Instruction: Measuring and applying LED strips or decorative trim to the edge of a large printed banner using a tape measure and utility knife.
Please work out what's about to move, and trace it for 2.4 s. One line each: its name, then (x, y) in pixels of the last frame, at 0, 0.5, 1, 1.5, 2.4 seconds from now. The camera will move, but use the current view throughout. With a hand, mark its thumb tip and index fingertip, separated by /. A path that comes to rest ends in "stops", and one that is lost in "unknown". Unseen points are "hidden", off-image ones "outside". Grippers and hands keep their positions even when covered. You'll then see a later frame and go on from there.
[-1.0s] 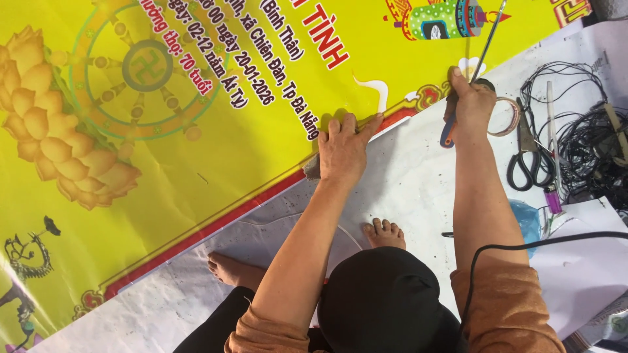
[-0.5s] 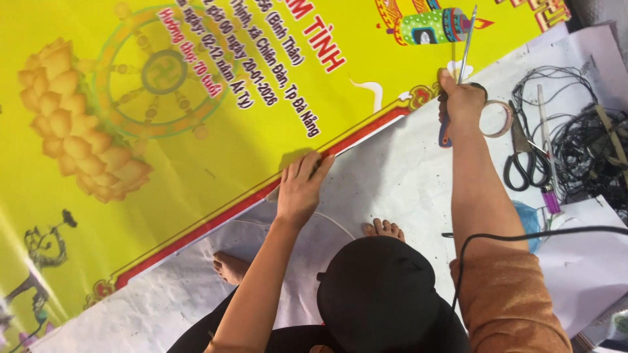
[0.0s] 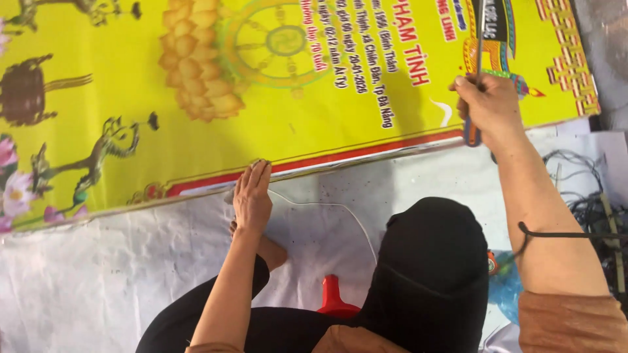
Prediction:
screwdriver with blue and orange handle: (475, 83) (357, 133) (360, 154) (364, 157) (371, 171)
flat grey knife: (231, 197) (273, 179) (284, 173) stops
left hand: (264, 183)/(269, 165) (311, 168)/(320, 158) (326, 155)/(328, 155) (327, 154)/(329, 154) (329, 154)/(330, 150)
right hand: (461, 85)/(459, 91) (338, 127)/(336, 127) (326, 153)/(338, 150) (323, 152)/(335, 150) (333, 156)/(341, 151)

